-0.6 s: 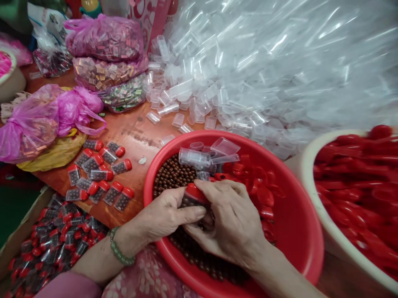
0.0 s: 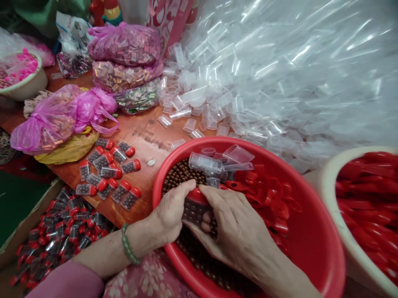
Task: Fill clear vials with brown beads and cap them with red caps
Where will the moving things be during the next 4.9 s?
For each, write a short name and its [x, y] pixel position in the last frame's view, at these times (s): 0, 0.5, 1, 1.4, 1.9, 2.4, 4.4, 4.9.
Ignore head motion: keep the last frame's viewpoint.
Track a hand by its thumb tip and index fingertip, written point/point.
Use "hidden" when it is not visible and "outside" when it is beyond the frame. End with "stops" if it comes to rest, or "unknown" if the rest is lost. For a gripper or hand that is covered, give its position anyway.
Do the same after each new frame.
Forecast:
clear vial of brown beads: [198, 214] [202, 232] [144, 188] [123, 173] stops
red cap: [198, 196] [200, 211] [145, 176] [125, 163] stops
clear plastic vial: [213, 183] [213, 183] [216, 184] [210, 185] [204, 191] [196, 201] [207, 204] [203, 205]
red cap: hidden hidden hidden hidden hidden hidden [250, 200] [227, 199]
left hand: [191, 181]/[212, 200] [202, 199]/[207, 209] [111, 167]/[106, 164] [169, 189]/[174, 175] [170, 188]/[182, 175] [196, 212]/[194, 178] [220, 217]/[223, 209] [218, 216]/[219, 210]
right hand: [191, 214]/[195, 187] [197, 228]/[199, 201] [226, 194]/[223, 184] [212, 190]/[212, 179] [190, 204]/[183, 197] [204, 210]/[196, 193] [255, 199]/[247, 202] [242, 208]/[214, 188]

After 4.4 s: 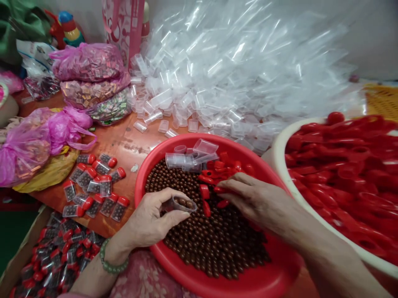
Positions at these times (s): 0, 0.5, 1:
red cap: [220, 190] [193, 196] [210, 213]
right hand: [223, 188]/[220, 192] [206, 201]/[181, 189] [234, 211]/[203, 210]

